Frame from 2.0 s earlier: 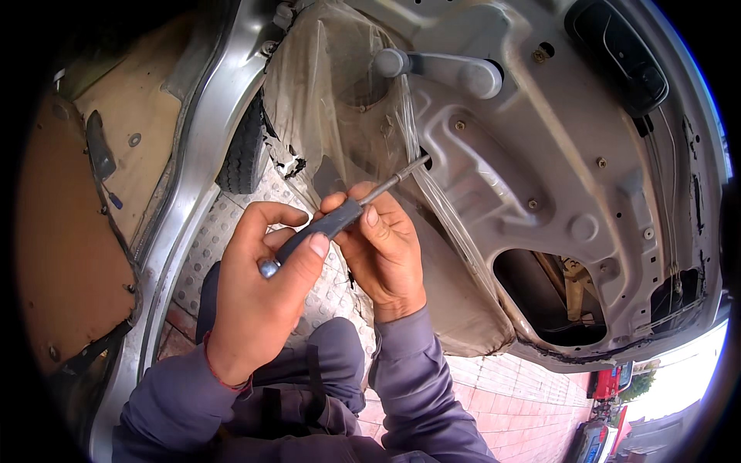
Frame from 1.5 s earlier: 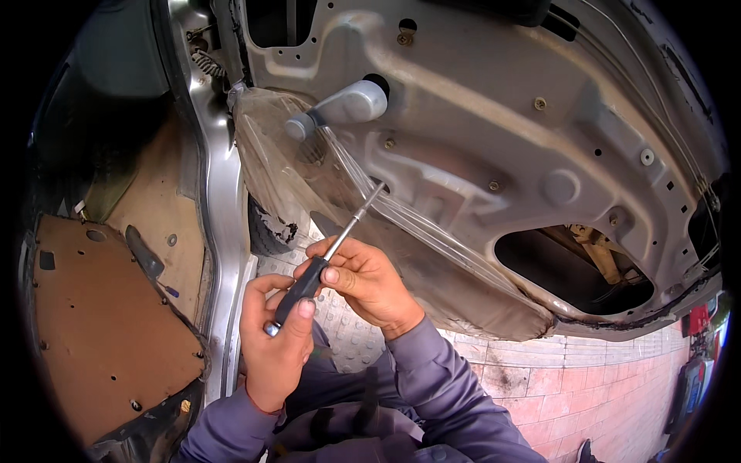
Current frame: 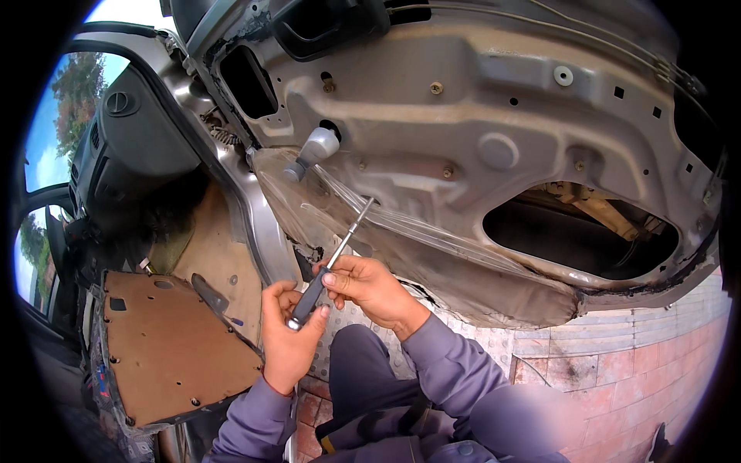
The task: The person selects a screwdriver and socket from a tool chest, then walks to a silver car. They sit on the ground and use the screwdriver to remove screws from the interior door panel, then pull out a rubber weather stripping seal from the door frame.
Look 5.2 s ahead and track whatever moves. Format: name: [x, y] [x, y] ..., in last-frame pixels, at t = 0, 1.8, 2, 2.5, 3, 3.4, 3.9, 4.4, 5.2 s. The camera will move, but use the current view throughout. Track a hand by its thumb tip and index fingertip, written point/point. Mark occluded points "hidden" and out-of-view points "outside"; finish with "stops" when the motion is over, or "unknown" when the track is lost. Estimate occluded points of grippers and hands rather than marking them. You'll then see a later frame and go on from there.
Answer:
left hand: [315, 302]/[302, 293] [295, 300]/[305, 295] [312, 310]/[297, 297] [324, 313]/[308, 293] [311, 305]/[296, 289] [316, 314]/[301, 296] [303, 311]/[298, 297] [287, 305]/[302, 297] [307, 307]/[305, 294]
right hand: [324, 273]/[314, 269] [318, 263]/[314, 272] [322, 264]/[324, 276] [330, 270]/[326, 271] [324, 269]/[322, 273] [319, 264]/[321, 274] [317, 257]/[311, 272] [316, 265]/[308, 271] [324, 267]/[321, 267]

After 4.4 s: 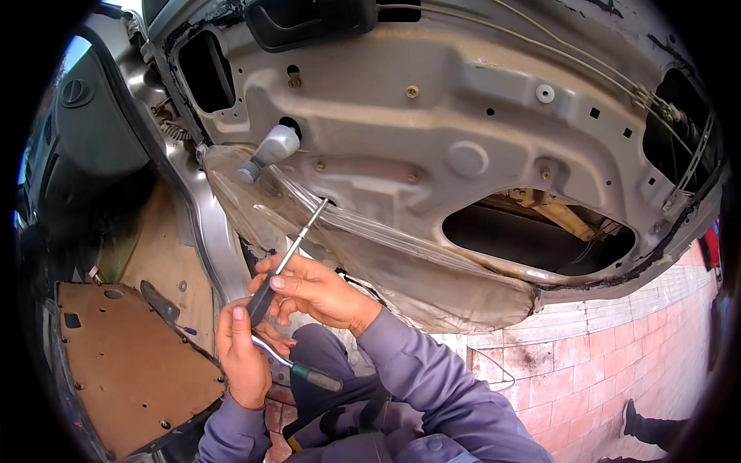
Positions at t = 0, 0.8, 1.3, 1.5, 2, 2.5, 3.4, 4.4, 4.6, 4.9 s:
black-handled socket driver with ratchet attached: [273, 277] [288, 286] [260, 261] [247, 251] [227, 255] [275, 278] [278, 274] [263, 288] [260, 291] [256, 296]
flexible magnetic pickup tool: [512, 381] [512, 381] [512, 381] [512, 381] [504, 376] [459, 391] [331, 383] hidden hidden hidden
left hand: [244, 314]/[258, 304] [265, 315]/[261, 301] [227, 283]/[241, 277] [228, 290]/[226, 267] [211, 289]/[214, 271] [256, 299]/[261, 293] [251, 290]/[279, 287] [250, 306]/[274, 301] stops
right hand: [272, 270]/[263, 276] [281, 273]/[276, 272] [496, 390]/[495, 389] [484, 406]/[490, 406] [501, 373]/[505, 370] [455, 388]/[458, 389] [370, 331]/[381, 304] [317, 311]/[323, 297] [313, 311]/[318, 298] [310, 316]/[313, 303]

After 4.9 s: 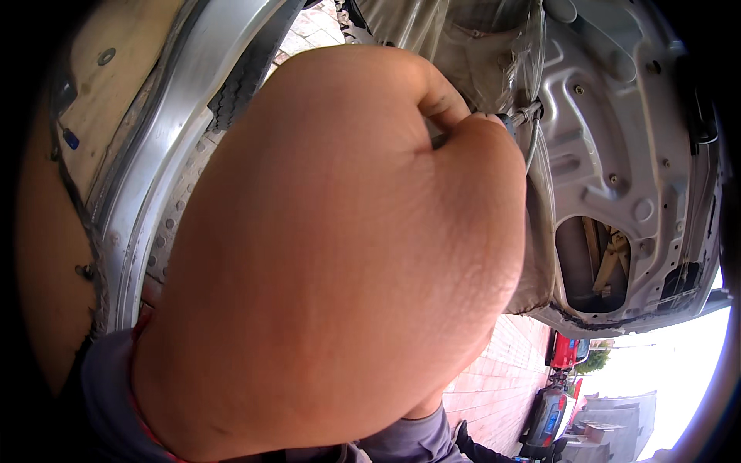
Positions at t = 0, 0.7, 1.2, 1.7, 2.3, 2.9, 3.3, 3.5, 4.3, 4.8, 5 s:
black-handled socket driver with ratchet attached: [500, 120] [507, 121] [500, 149] [493, 142] [475, 139] [470, 158] [454, 198] [425, 197] [325, 321] [372, 359] [365, 310]
flexible magnetic pickup tool: hidden hidden [484, 315] [491, 349] [533, 216] [536, 210] [538, 215] [533, 213] [589, 308] [598, 361] [582, 368]
small brass-colored bolt: hidden hidden hidden hidden hidden hidden hidden hidden hidden [563, 330] [540, 328]
left hand: [492, 147]/[456, 164] [516, 156]/[470, 166] [490, 156]/[447, 174] [519, 169]/[473, 161] [476, 187]/[451, 168] [475, 218]/[457, 191] [437, 280]/[413, 239] [408, 278]/[387, 224] [269, 329]/[288, 299] [354, 366]/[360, 342] [318, 321]/[335, 310]
right hand: [494, 228]/[456, 198] [473, 265]/[448, 229] [472, 313]/[452, 269] [476, 357]/[459, 313] [542, 193]/[531, 187] [547, 183]/[540, 152] [550, 188]/[538, 154] [552, 187]/[539, 148] [564, 271]/[551, 248] [573, 335]/[560, 319] [546, 328]/[536, 315]

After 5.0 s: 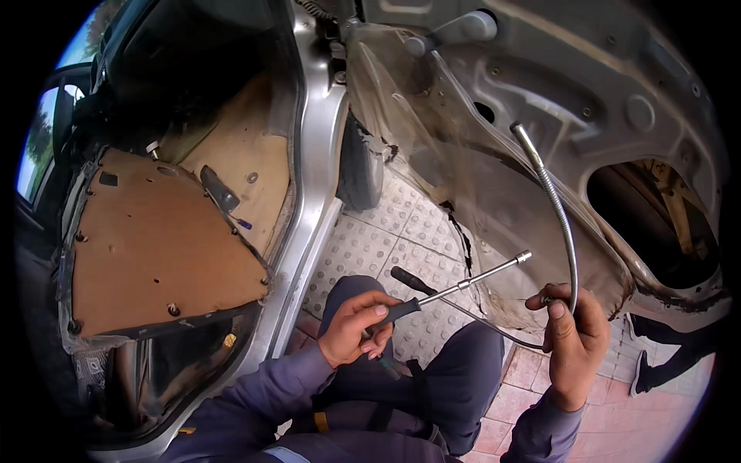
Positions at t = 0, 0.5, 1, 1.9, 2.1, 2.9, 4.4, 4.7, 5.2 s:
black-handled socket driver with ratchet attached: [413, 306] [331, 292] [331, 289] [590, 363] [631, 347] [679, 351] [676, 365] [676, 367] [683, 359]
flexible magnetic pickup tool: [559, 336] [284, 193] [414, 230] hidden hidden hidden hidden hidden hidden
left hand: [374, 309]/[392, 306] [334, 305]/[334, 301] [336, 303]/[336, 299] [550, 407]/[577, 372] [598, 406]/[623, 358] [653, 431]/[675, 368] [696, 348]/[678, 377] [693, 356]/[679, 378] [698, 346]/[691, 365]
right hand: [546, 299]/[542, 288] [265, 197]/[270, 191] [401, 233]/[398, 222] [625, 340]/[602, 315] [658, 314]/[636, 299] [695, 337]/[673, 315] [646, 411]/[667, 401] [651, 406]/[677, 398] [654, 402]/[680, 392]

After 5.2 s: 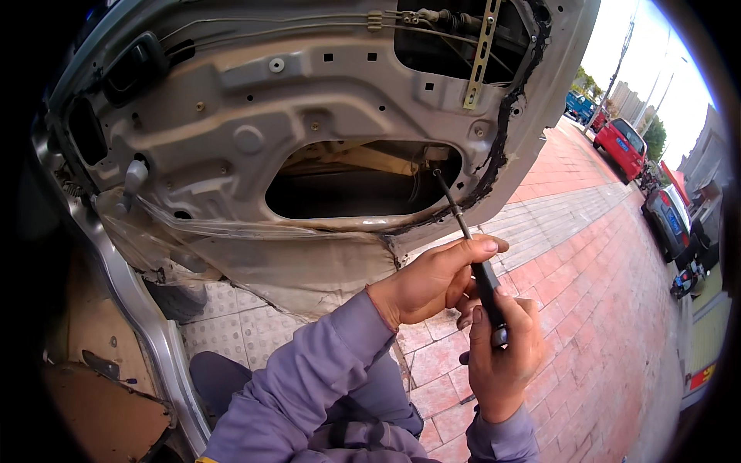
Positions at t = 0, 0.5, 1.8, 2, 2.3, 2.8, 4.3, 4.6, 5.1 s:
black-handled socket driver with ratchet attached: [479, 264] [470, 269] [461, 268] [475, 263] [471, 266] [473, 269] [491, 315] [484, 368] [443, 408]
left hand: [489, 243]/[509, 254] [481, 234]/[497, 254] [476, 245]/[492, 263] [479, 251]/[502, 254] [481, 246]/[499, 256] [468, 249]/[497, 249] [489, 278]/[491, 270] [435, 268]/[446, 279] [282, 362]/[286, 371]
right hand: [477, 315]/[497, 293] [455, 318]/[483, 293] [461, 315]/[496, 286] [470, 320]/[490, 301] [472, 319]/[485, 304] [469, 321]/[490, 301] [495, 354]/[505, 337] [495, 395]/[493, 381] [451, 415]/[445, 418]

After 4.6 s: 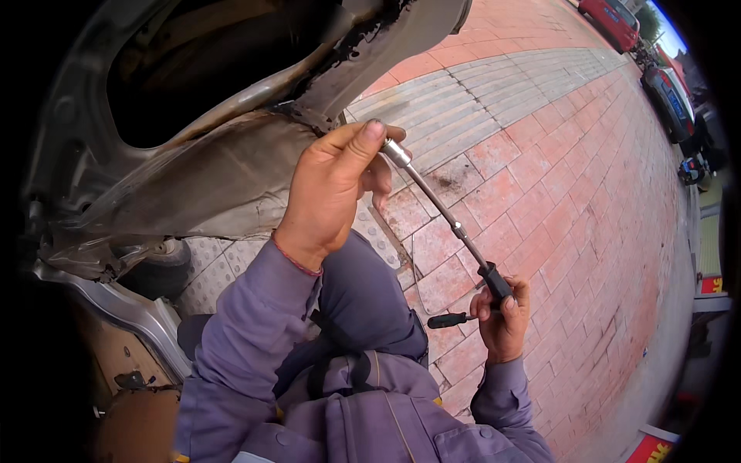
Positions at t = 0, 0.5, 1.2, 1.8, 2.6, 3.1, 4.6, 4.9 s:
black-handled socket driver with ratchet attached: [487, 270] [460, 295] hidden hidden hidden hidden hidden hidden
left hand: [370, 123]/[399, 138] [240, 304]/[249, 311] [136, 361]/[132, 366] [110, 300]/[93, 296] [198, 267]/[185, 238] unknown
right hand: [510, 302]/[506, 278] [469, 302]/[463, 307] [440, 248]/[439, 244] [342, 230]/[339, 224] [198, 64]/[194, 73] [210, 83]/[204, 84] unknown

